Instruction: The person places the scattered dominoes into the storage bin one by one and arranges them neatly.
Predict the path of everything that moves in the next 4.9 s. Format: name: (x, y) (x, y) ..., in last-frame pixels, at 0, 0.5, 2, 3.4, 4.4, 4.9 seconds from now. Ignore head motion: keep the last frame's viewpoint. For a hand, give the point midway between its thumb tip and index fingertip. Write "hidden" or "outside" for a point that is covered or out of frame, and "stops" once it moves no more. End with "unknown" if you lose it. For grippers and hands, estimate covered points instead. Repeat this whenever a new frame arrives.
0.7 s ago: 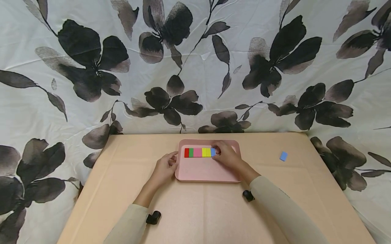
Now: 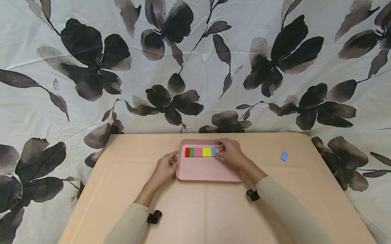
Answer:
blue domino: (285, 156) (285, 156) (285, 156) (281, 142) (257, 139) (244, 139)
right hand: (214, 149) (230, 145) (288, 150) (280, 143) (255, 140) (242, 141)

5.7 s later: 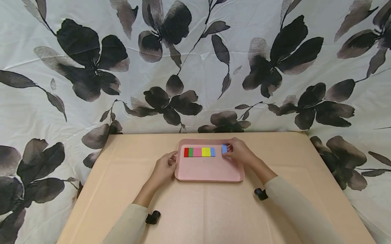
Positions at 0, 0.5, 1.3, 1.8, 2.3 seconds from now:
blue domino: (224, 149) (219, 152) (218, 156) (217, 163) (216, 164)
left hand: (176, 158) (176, 159) (175, 162) (171, 166) (171, 168)
right hand: (222, 150) (217, 153) (216, 157) (214, 164) (213, 165)

